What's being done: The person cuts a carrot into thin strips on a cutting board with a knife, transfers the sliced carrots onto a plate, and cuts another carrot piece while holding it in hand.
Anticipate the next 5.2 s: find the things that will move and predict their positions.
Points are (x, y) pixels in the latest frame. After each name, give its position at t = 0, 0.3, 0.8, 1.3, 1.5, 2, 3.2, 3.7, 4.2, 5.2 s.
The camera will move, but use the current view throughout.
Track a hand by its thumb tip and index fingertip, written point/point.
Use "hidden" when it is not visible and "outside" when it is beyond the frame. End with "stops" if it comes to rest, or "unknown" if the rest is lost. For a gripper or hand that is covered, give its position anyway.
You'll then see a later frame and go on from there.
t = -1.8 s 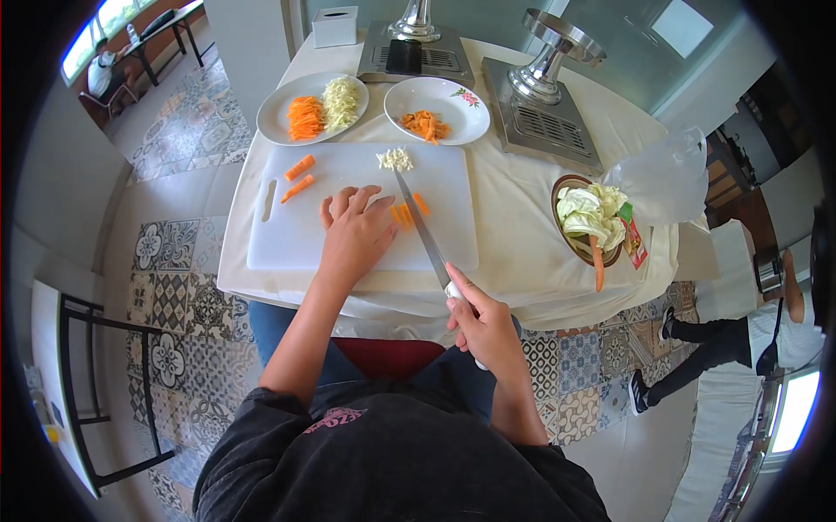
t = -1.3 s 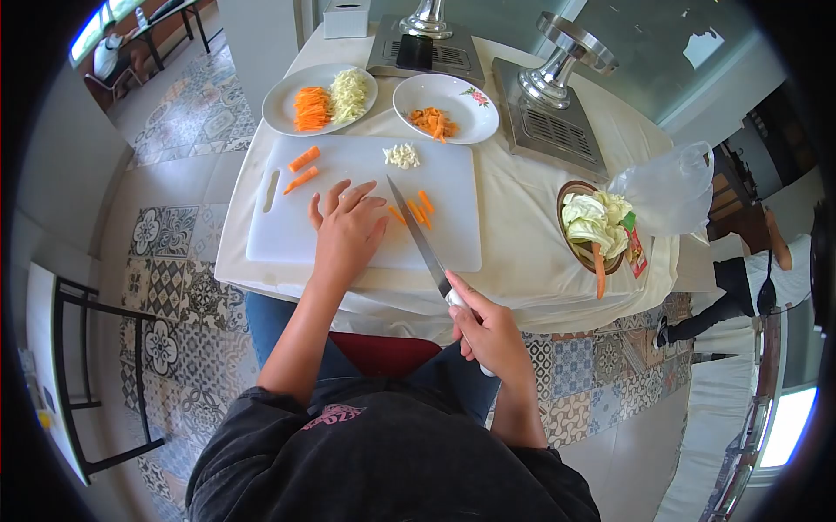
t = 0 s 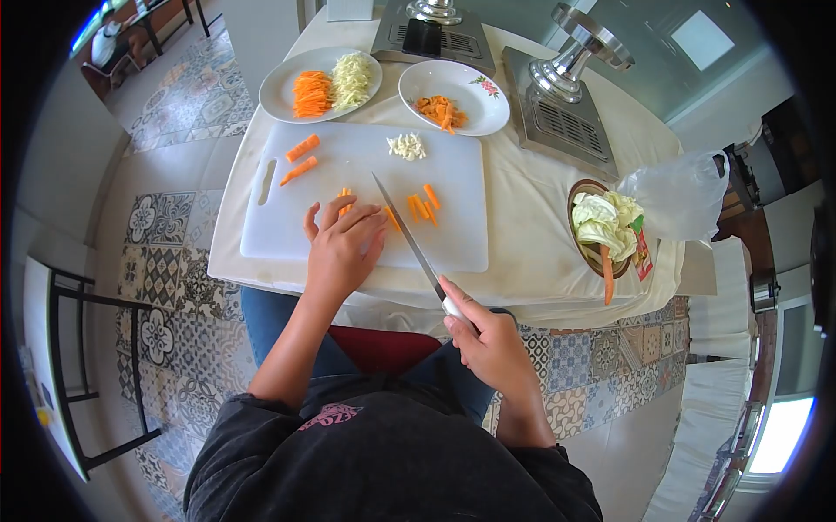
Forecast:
white-handled kitchen knife: (431, 275) (428, 276) (423, 266) (408, 249) (412, 256) (409, 258) (406, 293) (466, 281) (461, 292) (428, 294)
carrot stick: (413, 207) (413, 207) (413, 207) (413, 207) (413, 207) (413, 207) (413, 207) (413, 207) (396, 213) (384, 218)
left hand: (378, 234)/(381, 220) (377, 236)/(385, 216) (374, 227)/(385, 183) (372, 228)/(378, 211) (373, 229)/(378, 213) (384, 215)/(386, 202) (337, 220)/(339, 210) (409, 222)/(403, 198) (397, 225)/(388, 206) (360, 236)/(362, 206)
right hand: (450, 322)/(446, 279) (446, 320)/(441, 279) (439, 311)/(435, 270) (418, 294)/(415, 252) (424, 302)/(419, 260) (424, 308)/(416, 265) (421, 332)/(415, 289) (477, 324)/(478, 280) (478, 335)/(474, 292) (447, 342)/(442, 298)

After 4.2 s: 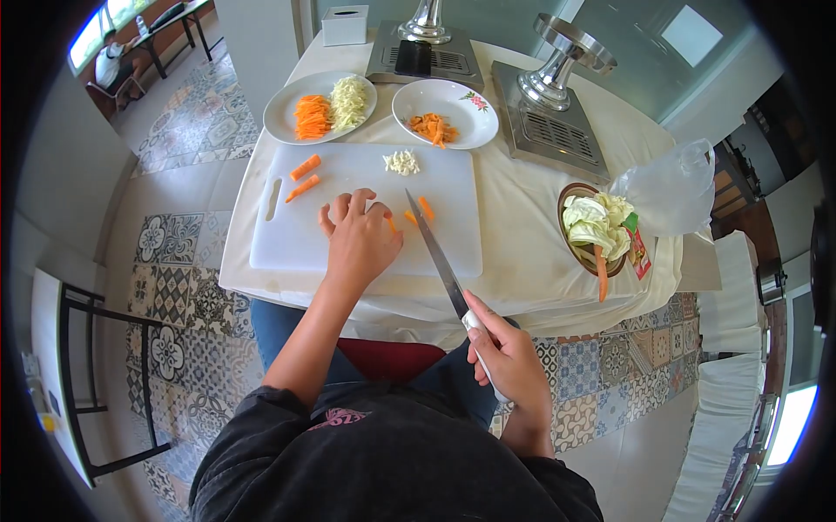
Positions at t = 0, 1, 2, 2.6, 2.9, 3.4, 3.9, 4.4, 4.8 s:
white-handled kitchen knife: (455, 294) (423, 297) (420, 293) (412, 287) (406, 277) (398, 265) (409, 280) (408, 269) (399, 278)
carrot stick: (393, 224) (381, 229) (381, 229) (382, 225) (380, 221) (374, 218) (375, 220) (381, 220) (367, 223)
left hand: (395, 235)/(385, 218) (360, 246)/(361, 218) (351, 228)/(350, 214) (360, 230)/(376, 203) (360, 230)/(374, 200) (358, 233)/(364, 212) (361, 231)/(367, 216) (366, 230)/(372, 215) (357, 226)/(361, 205)
right hand: (472, 333)/(467, 293) (442, 340)/(436, 300) (435, 337)/(431, 296) (428, 335)/(425, 296) (423, 326)/(422, 284) (411, 317)/(411, 274) (423, 321)/(421, 283) (424, 321)/(420, 281) (421, 331)/(414, 291)

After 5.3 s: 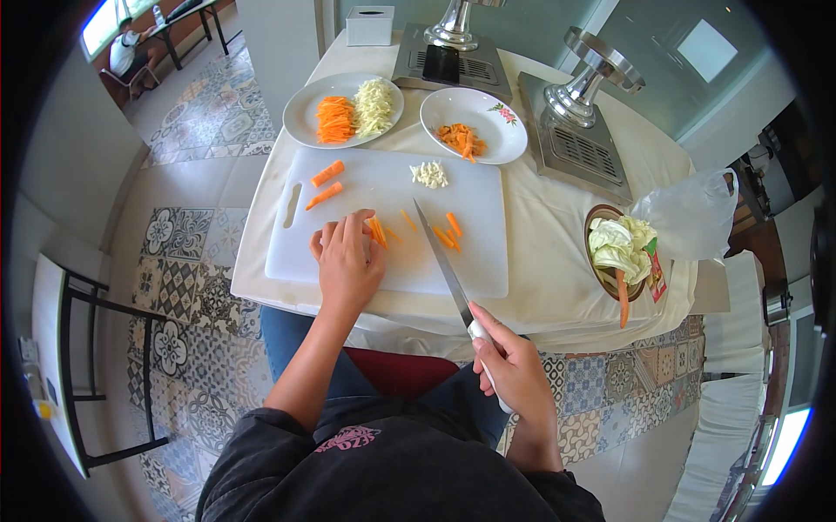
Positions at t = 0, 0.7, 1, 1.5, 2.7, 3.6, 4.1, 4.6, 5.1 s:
white-handled kitchen knife: (462, 304) (435, 317) (433, 322) (463, 317) (455, 311) (458, 299) (445, 306) stops
carrot stick: (443, 238) (443, 238) (443, 238) (443, 238) (412, 248) (411, 246) stops
left hand: (370, 245)/(369, 214) (370, 244)/(370, 214) (374, 246)/(380, 230) (381, 244)/(382, 226) (406, 261)/(401, 247) (398, 258)/(408, 225) (390, 259)/(397, 222) stops
right hand: (477, 343)/(472, 306) (452, 364)/(446, 322) (451, 362)/(443, 322) (481, 362)/(476, 321) (472, 360)/(465, 318) (481, 348)/(471, 303) (462, 358)/(450, 317) (473, 345)/(466, 307) (472, 346)/(462, 305)

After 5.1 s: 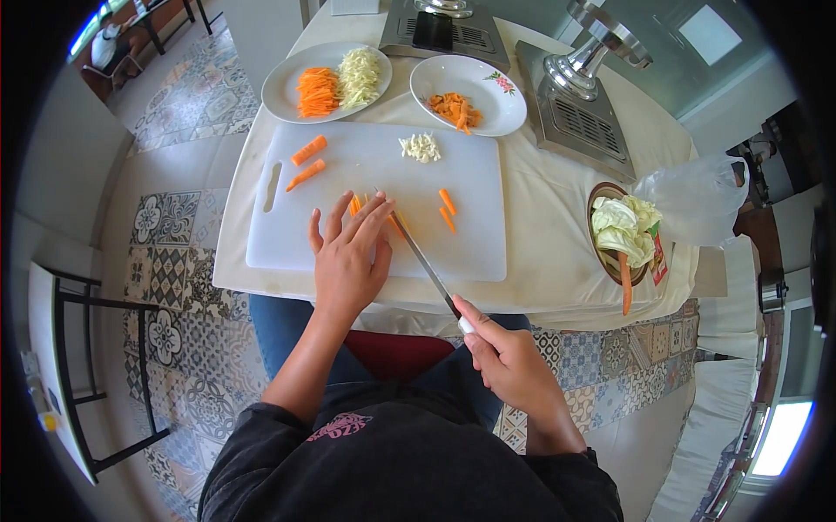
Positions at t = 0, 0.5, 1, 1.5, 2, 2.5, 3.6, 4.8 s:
white-handled kitchen knife: (443, 290) (441, 287) (430, 281) (422, 282) (417, 286) (448, 321) (413, 277) (516, 306)
left hand: (375, 240)/(389, 203) (371, 238)/(383, 204) (377, 239)/(386, 211) (376, 242)/(383, 229) (384, 241)/(388, 215) (380, 250)/(352, 208) (375, 231)/(358, 194) (430, 217)/(427, 212)
right hand: (469, 337)/(457, 293) (466, 334)/(456, 290) (448, 323)/(444, 282) (434, 334)/(431, 289) (435, 339)/(423, 299) (470, 363)/(464, 320) (426, 317)/(422, 270) (529, 368)/(531, 323)

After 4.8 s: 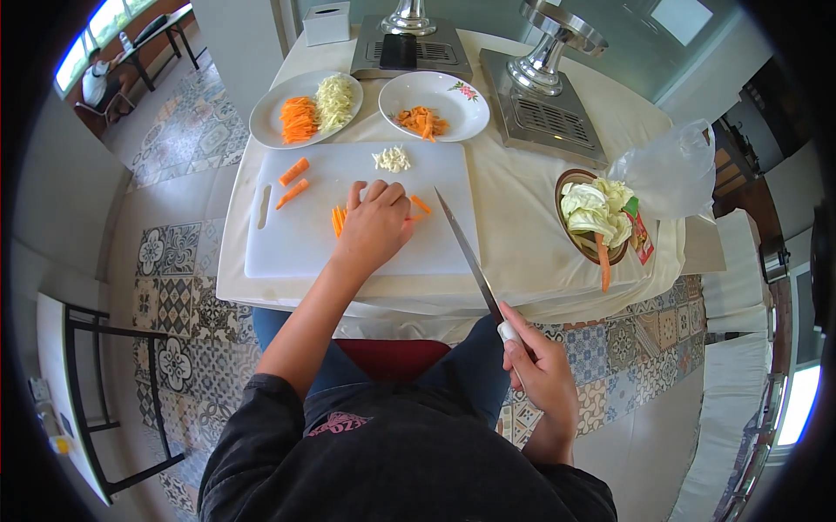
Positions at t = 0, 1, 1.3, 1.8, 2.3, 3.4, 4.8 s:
white-handled kitchen knife: (486, 290) (414, 293) (408, 288) (402, 281) (400, 282) (407, 274) (404, 274)
carrot stick: (414, 222) (375, 230) stops
left hand: (404, 220)/(400, 215) (374, 245)/(371, 243) (372, 247)/(369, 244) (373, 247)/(371, 242) (353, 239)/(367, 204) (359, 243)/(368, 228) (369, 240)/(374, 200)
right hand: (506, 347)/(503, 304) (433, 334)/(424, 294) (425, 329)/(417, 285) (418, 328)/(414, 287) (414, 332)/(411, 285) (424, 321)/(420, 280) (422, 319)/(416, 279)

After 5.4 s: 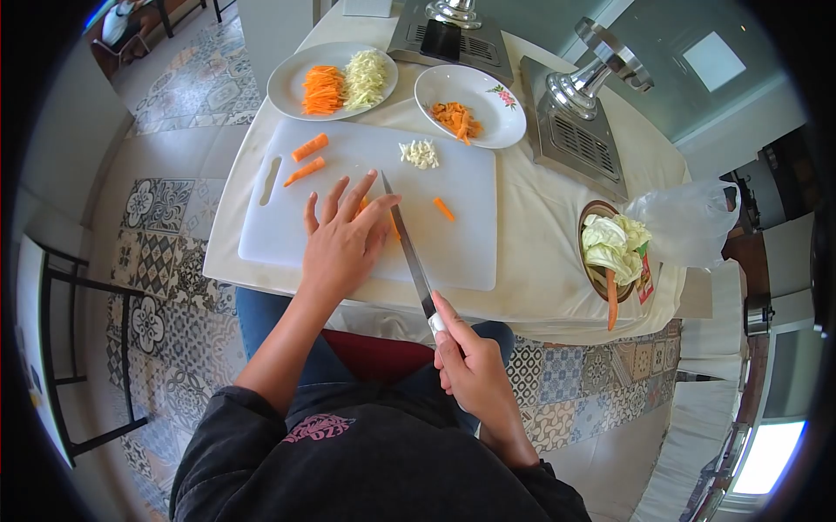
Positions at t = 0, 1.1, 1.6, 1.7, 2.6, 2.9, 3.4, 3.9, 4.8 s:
carrot stick: (395, 227) (394, 225) (394, 226) (393, 226) (392, 225) (391, 223) (388, 220) (391, 225) (391, 209)
right hand: (440, 336)/(435, 293) (433, 341)/(433, 298) (432, 343)/(431, 296) (431, 343)/(431, 296) (425, 341)/(429, 292) (417, 329)/(420, 281) (424, 320)/(422, 278) (435, 310)/(433, 270) (412, 322)/(409, 283)

